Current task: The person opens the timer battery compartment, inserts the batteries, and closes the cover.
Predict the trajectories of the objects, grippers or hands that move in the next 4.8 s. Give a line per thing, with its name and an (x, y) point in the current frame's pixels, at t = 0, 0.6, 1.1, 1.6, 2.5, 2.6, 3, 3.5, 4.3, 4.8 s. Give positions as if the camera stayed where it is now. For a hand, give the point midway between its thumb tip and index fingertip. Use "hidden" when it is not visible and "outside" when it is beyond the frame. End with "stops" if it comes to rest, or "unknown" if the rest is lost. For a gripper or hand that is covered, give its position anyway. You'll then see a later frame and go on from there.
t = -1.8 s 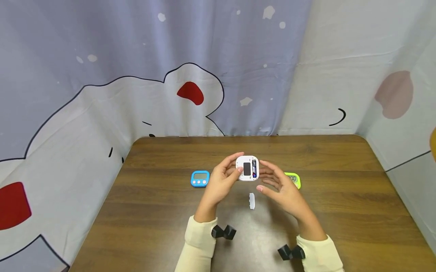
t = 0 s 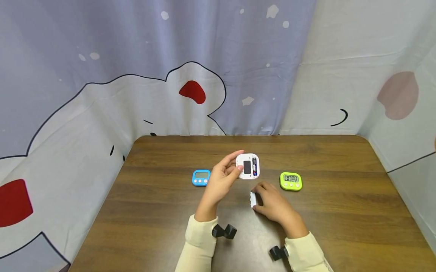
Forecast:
white digital timer: (247, 166) (249, 166) (249, 166) (250, 168) (251, 168) (252, 169) (254, 170) (257, 172) stops
white battery cover: (253, 200) (254, 200) (256, 197) (256, 198) (266, 174) (271, 170) (273, 170) (271, 173) stops
left hand: (241, 159) (241, 159) (242, 159) (243, 159) (244, 161) (245, 161) (248, 163) (251, 164) stops
right hand: (250, 198) (252, 200) (253, 195) (253, 196) (265, 170) (269, 167) (273, 166) (269, 167) (267, 169) (265, 169)

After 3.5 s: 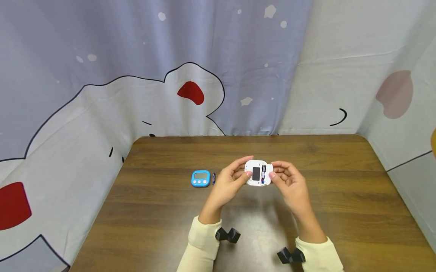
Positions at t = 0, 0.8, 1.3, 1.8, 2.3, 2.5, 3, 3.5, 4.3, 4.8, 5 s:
white battery cover: (269, 174) (267, 174) (266, 174) (266, 174) (266, 174) (266, 174) (267, 174) (266, 175) (265, 173) (261, 166) (262, 166)

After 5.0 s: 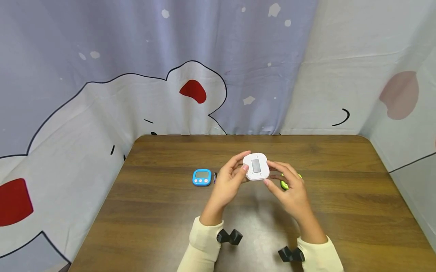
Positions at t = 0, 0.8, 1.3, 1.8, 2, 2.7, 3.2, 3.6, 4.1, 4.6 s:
white digital timer: (256, 166) (267, 164) (264, 166) (263, 169) (262, 170) (254, 179) stops
left hand: (247, 159) (258, 164) (254, 164) (254, 167) (253, 169) (247, 178) (239, 181) (217, 174) (200, 175) (201, 175)
right hand: (263, 172) (274, 168) (273, 164) (268, 169) (266, 171) (255, 179) (251, 181) stops

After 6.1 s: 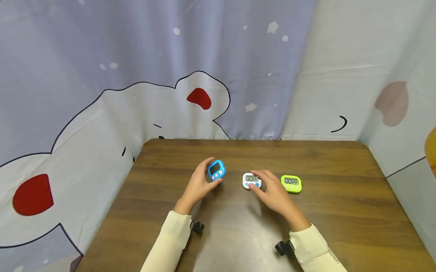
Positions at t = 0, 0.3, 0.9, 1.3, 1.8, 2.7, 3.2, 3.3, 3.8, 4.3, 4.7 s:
blue digital timer: (217, 170) (230, 173) (247, 173) (245, 170) (246, 173) (251, 173) (252, 175) stops
left hand: (216, 169) (230, 172) (246, 173) (243, 171) (245, 172) (246, 168) (246, 169) stops
right hand: (246, 177) (244, 182) (251, 181) (249, 179) (249, 176) (257, 171) stops

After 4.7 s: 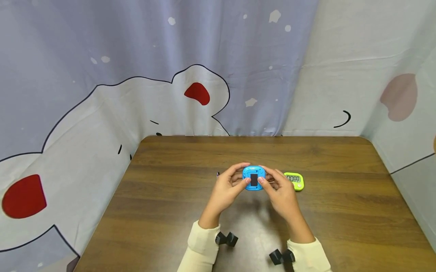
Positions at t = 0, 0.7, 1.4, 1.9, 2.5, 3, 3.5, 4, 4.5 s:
blue digital timer: (254, 178) (255, 179) (256, 179) (258, 180) (257, 181) (254, 179) (252, 179) (249, 177) (246, 175)

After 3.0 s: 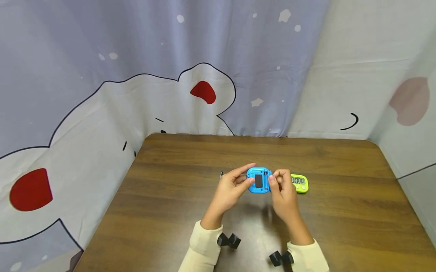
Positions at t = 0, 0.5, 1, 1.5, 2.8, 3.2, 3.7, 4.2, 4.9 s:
blue digital timer: (259, 180) (257, 179) (254, 177) (251, 175) (242, 168) (240, 168) (239, 167) (237, 166) (233, 166)
blue battery cover: (270, 180) (270, 181) (266, 180) (265, 181) (254, 204) (254, 205) (254, 205) (254, 205) (254, 209)
left hand: (252, 171) (250, 171) (248, 169) (245, 168) (235, 162) (233, 162) (231, 161) (229, 160) (224, 160)
right hand: (269, 177) (268, 176) (266, 176) (266, 177) (252, 197) (253, 198) (253, 198) (253, 198) (248, 197)

